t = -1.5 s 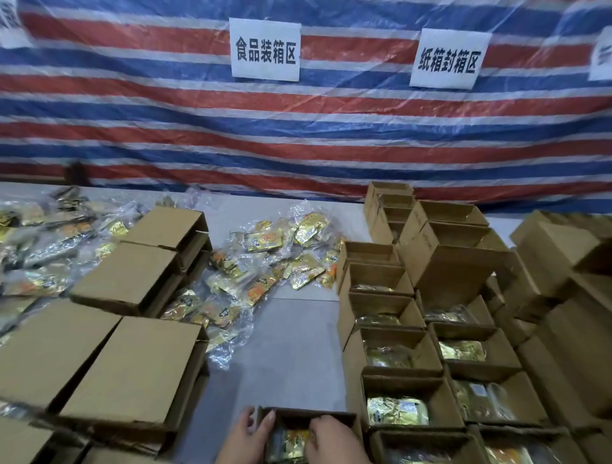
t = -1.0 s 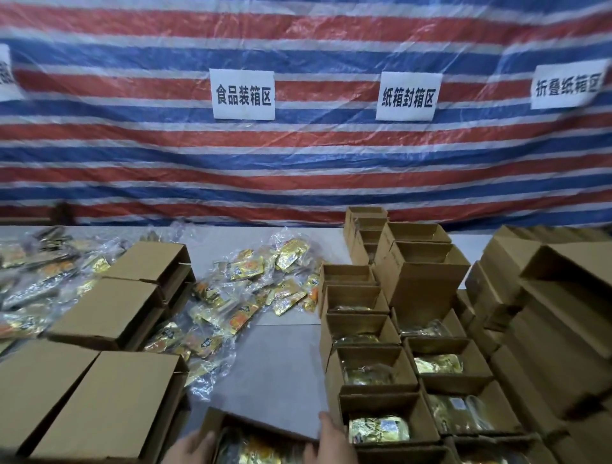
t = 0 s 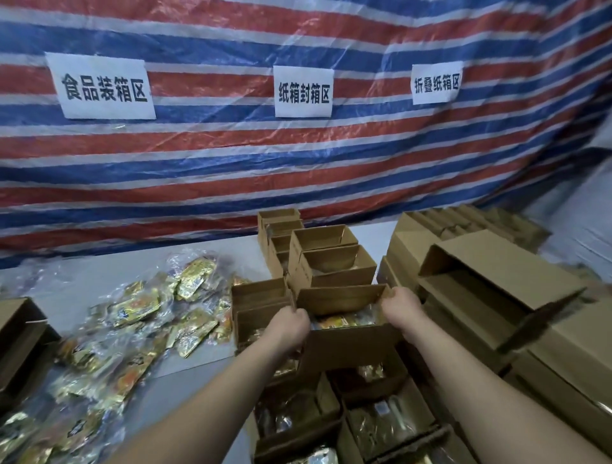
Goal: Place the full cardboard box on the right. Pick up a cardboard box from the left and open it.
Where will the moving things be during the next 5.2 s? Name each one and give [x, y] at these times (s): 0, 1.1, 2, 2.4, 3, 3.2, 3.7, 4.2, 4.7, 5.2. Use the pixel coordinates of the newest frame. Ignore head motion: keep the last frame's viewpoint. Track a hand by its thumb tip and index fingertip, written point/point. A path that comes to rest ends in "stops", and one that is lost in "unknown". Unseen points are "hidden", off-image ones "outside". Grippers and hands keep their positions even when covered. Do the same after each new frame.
open brown cardboard box: [344, 327] [346, 310] [359, 304] stops
clear bag of gold food packs: [342, 320] [347, 302] hidden hidden hidden hidden hidden hidden hidden hidden
left hand: [299, 312]/[307, 319] [318, 291]/[308, 298] outside outside outside outside outside outside outside outside
right hand: [385, 302]/[377, 303] [369, 277]/[377, 267] [204, 421]/[199, 429] outside outside outside [53, 454]/[103, 376] [200, 462]/outside outside outside

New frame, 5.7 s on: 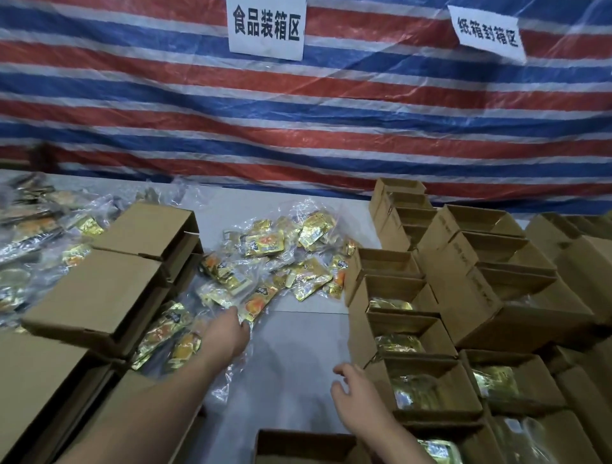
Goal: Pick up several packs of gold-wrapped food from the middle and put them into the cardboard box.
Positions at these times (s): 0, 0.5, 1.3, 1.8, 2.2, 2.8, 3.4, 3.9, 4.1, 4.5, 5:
open brown cardboard box: [308, 450] [308, 450] [308, 450] [308, 450] [308, 450] outside outside outside outside outside outside
clear bag of gold food packs: [222, 294] [227, 287] [312, 279] [363, 341] [365, 382] [338, 435] outside outside outside outside outside
left hand: [244, 319]/[235, 313] [239, 294]/[237, 276] [288, 241]/[309, 257] [353, 307]/[359, 260] [337, 338]/[360, 368] [271, 432]/[268, 417] [260, 440]/[267, 441] [263, 449]/[269, 437] [264, 447]/[269, 439] [268, 455]/[263, 428] [264, 417]/[262, 414]
right hand: [334, 377]/[331, 365] [314, 325]/[310, 325] [279, 313]/[338, 248] [321, 385]/[376, 298] [320, 400]/[376, 317] outside/[332, 417] outside outside outside outside [334, 430]/[330, 411]

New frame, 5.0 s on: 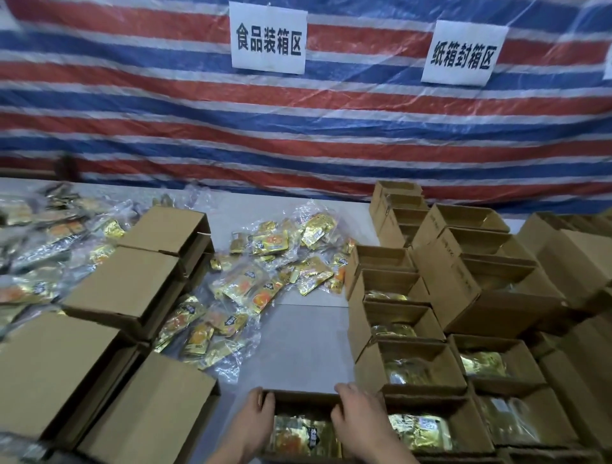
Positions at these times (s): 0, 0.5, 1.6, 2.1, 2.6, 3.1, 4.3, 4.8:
open brown cardboard box: [304, 428] hidden hidden hidden [303, 440] [304, 426] [311, 443] [304, 410]
clear bag of gold food packs: [237, 282] [237, 282] [282, 255] [356, 307] [357, 392] [285, 418] [304, 437] [300, 424]
left hand: [270, 390]/[269, 389] [261, 300]/[249, 292] [292, 269]/[275, 258] [361, 335]/[338, 280] [274, 384]/[267, 369] [269, 386]/[276, 391] [267, 405]/[270, 397] [249, 371]/[259, 361]
right hand: [330, 400]/[328, 386] [319, 324]/[318, 316] [302, 273]/[306, 270] [330, 311]/[306, 306] [333, 375]/[333, 375] [289, 433]/[303, 426] [282, 430]/[290, 434] [343, 390]/[347, 377]

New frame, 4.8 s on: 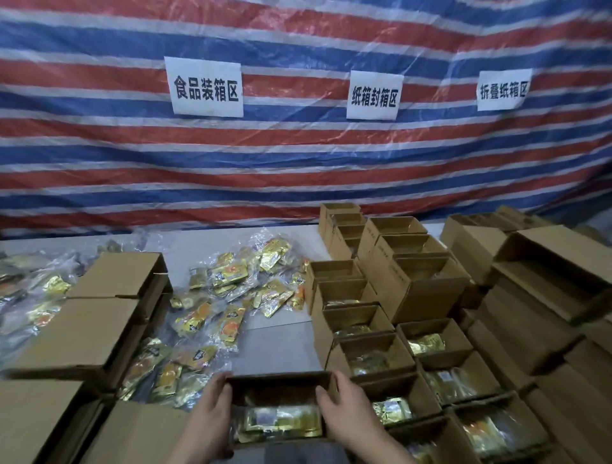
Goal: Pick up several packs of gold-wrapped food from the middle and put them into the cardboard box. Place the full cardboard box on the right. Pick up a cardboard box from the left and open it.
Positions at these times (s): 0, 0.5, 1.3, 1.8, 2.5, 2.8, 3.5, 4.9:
open brown cardboard box: [282, 409] [394, 335] [449, 316] [445, 318] [440, 317] stops
open brown cardboard box: hidden hidden hidden hidden hidden hidden outside [291, 409]
clear bag of gold food packs: [280, 421] [394, 345] [449, 310] [447, 309] hidden hidden hidden hidden
left hand: [228, 385]/[235, 375] [359, 312]/[361, 319] [428, 295]/[419, 303] [428, 290]/[411, 303] [238, 356]/[239, 366] [169, 441]/[165, 442] outside [263, 383]/[261, 384]
right hand: [313, 383]/[315, 371] [440, 311]/[438, 322] [477, 291]/[472, 292] [471, 282]/[470, 280] [325, 312]/[327, 322] [266, 356]/[273, 366] outside [310, 383]/[316, 384]

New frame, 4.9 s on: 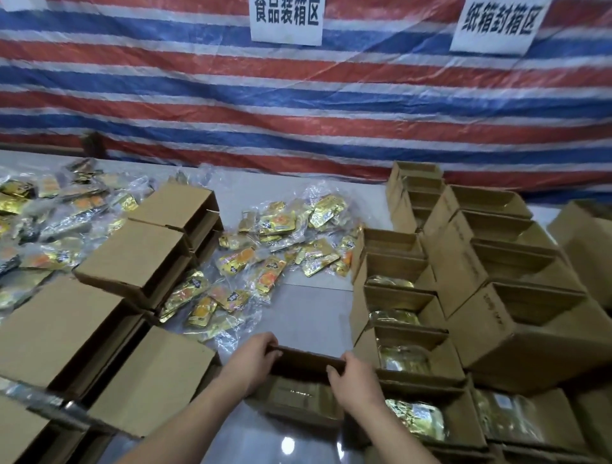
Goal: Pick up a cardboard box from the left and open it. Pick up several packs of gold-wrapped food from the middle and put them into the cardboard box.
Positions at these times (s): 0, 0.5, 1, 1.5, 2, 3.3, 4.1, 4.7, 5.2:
open brown cardboard box: [298, 386] [296, 372] [296, 370] [296, 370] [296, 370] [293, 383] [299, 378] [288, 368] hidden
clear bag of gold food packs: [268, 275] [268, 275] [272, 268] [279, 256] [308, 263] [277, 388] [291, 387] [285, 379] hidden
left hand: [280, 347]/[278, 347] [283, 333]/[277, 335] [283, 279]/[264, 266] [289, 264]/[276, 262] [313, 249]/[309, 247] [263, 353]/[268, 352] [267, 353]/[271, 355] [267, 338]/[271, 339] [345, 265]/[343, 253]
right hand: [328, 362]/[335, 365] [323, 346]/[329, 348] [320, 297]/[322, 298] [317, 287]/[315, 289] [317, 249]/[311, 252] [275, 390]/[283, 395] [280, 387]/[286, 390] [308, 349]/[311, 352] [343, 295]/[336, 291]

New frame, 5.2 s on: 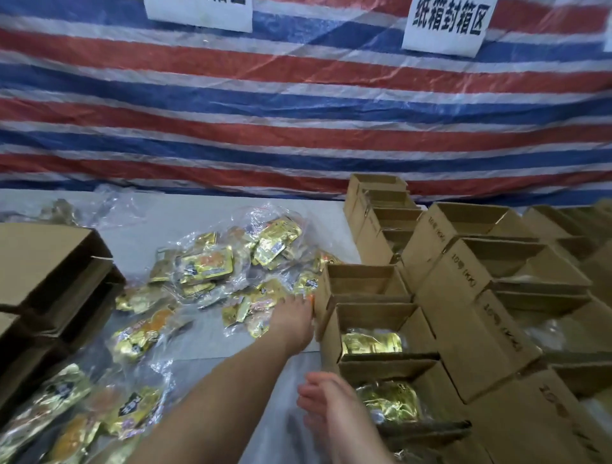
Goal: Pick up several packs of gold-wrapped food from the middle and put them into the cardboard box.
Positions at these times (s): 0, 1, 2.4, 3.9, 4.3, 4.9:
clear bag of gold food packs: [287, 301] [310, 276] outside outside outside outside
left hand: [308, 319]/[303, 300] [295, 284]/[303, 263] outside outside outside outside
right hand: [311, 390]/[299, 388] [319, 294]/[314, 306] outside outside outside outside

